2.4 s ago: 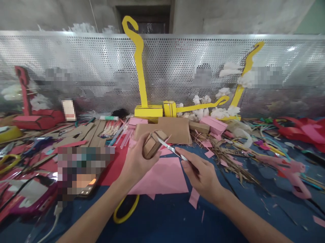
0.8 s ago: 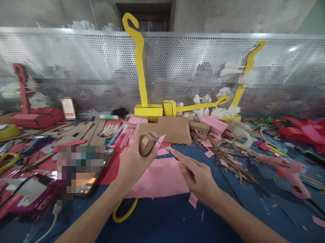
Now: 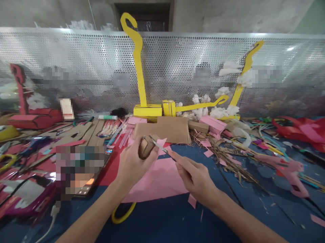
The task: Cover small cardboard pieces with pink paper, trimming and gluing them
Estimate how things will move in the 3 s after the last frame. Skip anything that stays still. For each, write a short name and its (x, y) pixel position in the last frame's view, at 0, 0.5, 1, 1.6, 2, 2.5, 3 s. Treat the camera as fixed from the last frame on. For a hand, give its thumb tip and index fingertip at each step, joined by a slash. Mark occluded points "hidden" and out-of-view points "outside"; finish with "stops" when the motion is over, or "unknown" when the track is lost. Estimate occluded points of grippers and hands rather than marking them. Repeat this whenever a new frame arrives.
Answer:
left hand: (154, 148)/(148, 148) (152, 150)/(147, 148) (152, 149)/(147, 149) (151, 146)/(143, 150) (149, 142)/(138, 149) (151, 144)/(140, 150) (151, 145)/(142, 150)

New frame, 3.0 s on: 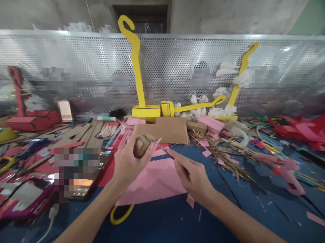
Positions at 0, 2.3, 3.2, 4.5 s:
small cardboard block with pink paper: (144, 146) (131, 150) (140, 160) (150, 174)
slim craft knife: (167, 152) (180, 167) stops
scissors with red and yellow handles: (123, 212) (137, 212) (225, 182) (189, 164)
left hand: (150, 146)/(140, 150) (128, 129)/(135, 134) (143, 136)/(144, 139) (165, 161)/(163, 153)
right hand: (177, 163)/(168, 149) (149, 214)/(150, 202) (221, 193)/(214, 181) (187, 177)/(193, 165)

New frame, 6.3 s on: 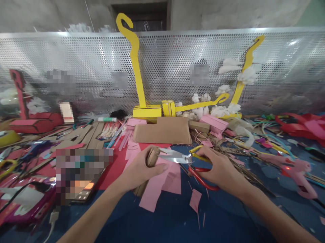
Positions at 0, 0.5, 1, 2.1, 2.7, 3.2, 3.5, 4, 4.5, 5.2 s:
small cardboard block with pink paper: (151, 178) (152, 177) (152, 152) (145, 138) (150, 142) (149, 141) (147, 140) (150, 142) stops
scissors with red and yellow handles: (191, 162) (196, 154) (195, 155) (181, 164) (180, 159) (183, 156) (189, 156) (180, 159) stops
left hand: (166, 165)/(160, 153) (165, 162)/(161, 153) (148, 142)/(149, 139) (145, 142)/(139, 137) (151, 148)/(145, 142) (150, 146)/(144, 140) (149, 144)/(144, 139) (151, 147)/(146, 140) stops
right hand: (192, 167)/(197, 161) (192, 161)/(201, 154) (189, 161)/(192, 157) (178, 178)/(182, 161) (181, 167)/(186, 164) (181, 162)/(186, 161) (184, 164)/(187, 158) (181, 169)/(186, 162) (182, 169)/(188, 164) (185, 166)/(190, 164)

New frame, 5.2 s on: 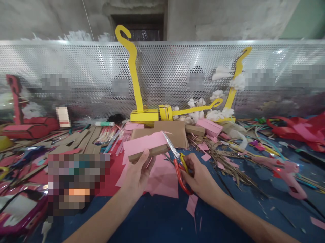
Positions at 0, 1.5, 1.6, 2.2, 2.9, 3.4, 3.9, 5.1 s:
small cardboard block with pink paper: (146, 146) (144, 144) (144, 144) (147, 145) (153, 150) (157, 153) (158, 156) (165, 162)
scissors with red and yellow handles: (179, 162) (181, 169) (180, 169) (182, 169) (180, 165) (180, 165) (179, 165) (183, 159)
left hand: (148, 151)/(141, 144) (154, 152)/(147, 144) (154, 152)/(147, 144) (152, 151)/(148, 145) (154, 151)/(153, 150) (159, 155)/(157, 155) (161, 157)/(159, 157) (163, 161)/(161, 155)
right hand: (182, 169)/(186, 167) (178, 181)/(187, 170) (178, 181)/(188, 170) (178, 178)/(185, 167) (181, 171)/(186, 168) (179, 173)/(182, 165) (182, 171)/(185, 168) (182, 165)/(187, 164)

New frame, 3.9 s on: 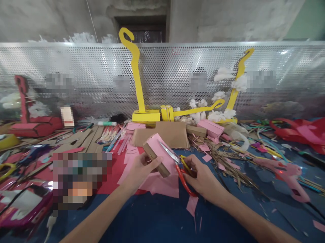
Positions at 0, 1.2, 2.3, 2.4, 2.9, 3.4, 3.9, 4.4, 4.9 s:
small cardboard block with pink paper: (159, 155) (166, 162) (149, 162) stops
scissors with red and yellow handles: (180, 165) (184, 159) (186, 165) (186, 165) (187, 164) (188, 164) (188, 163) (192, 159) (201, 150)
left hand: (162, 156)/(160, 156) (164, 160)/(162, 155) (160, 161)/(159, 151) (161, 161)/(159, 151) (160, 160)/(160, 153) (160, 161)/(158, 153) (161, 161)/(158, 152) stops
right hand: (183, 171)/(186, 168) (183, 165)/(188, 164) (188, 172)/(189, 157) (189, 171)/(189, 158) (190, 170)/(191, 161) (192, 170)/(192, 162) (192, 169)/(195, 163) (194, 164)/(201, 163) (197, 160)/(205, 147)

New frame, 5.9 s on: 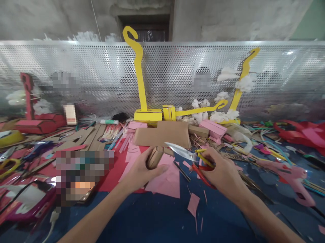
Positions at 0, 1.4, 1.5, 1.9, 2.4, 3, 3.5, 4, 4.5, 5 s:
small cardboard block with pink paper: (154, 159) (156, 160) (155, 160) (156, 160) (152, 157) (158, 158) (160, 159) (156, 162) (152, 166) (159, 183)
scissors with red and yellow handles: (195, 159) (194, 163) (193, 163) (192, 164) (194, 157) (185, 162) (182, 166) (184, 161) (189, 156) (192, 159)
left hand: (167, 166)/(162, 151) (167, 169)/(163, 154) (167, 169)/(163, 154) (166, 168)/(162, 154) (164, 164)/(158, 153) (157, 151)/(157, 144) (159, 154)/(155, 146) (152, 146)/(155, 147) (152, 152)/(161, 148) (162, 155)/(174, 162)
right hand: (197, 165)/(203, 161) (199, 169)/(200, 163) (198, 169)/(201, 164) (194, 170)/(201, 166) (191, 164)/(200, 156) (184, 170)/(187, 164) (185, 176)/(186, 169) (182, 171)/(185, 159) (184, 167)/(187, 157) (184, 173)/(182, 166)

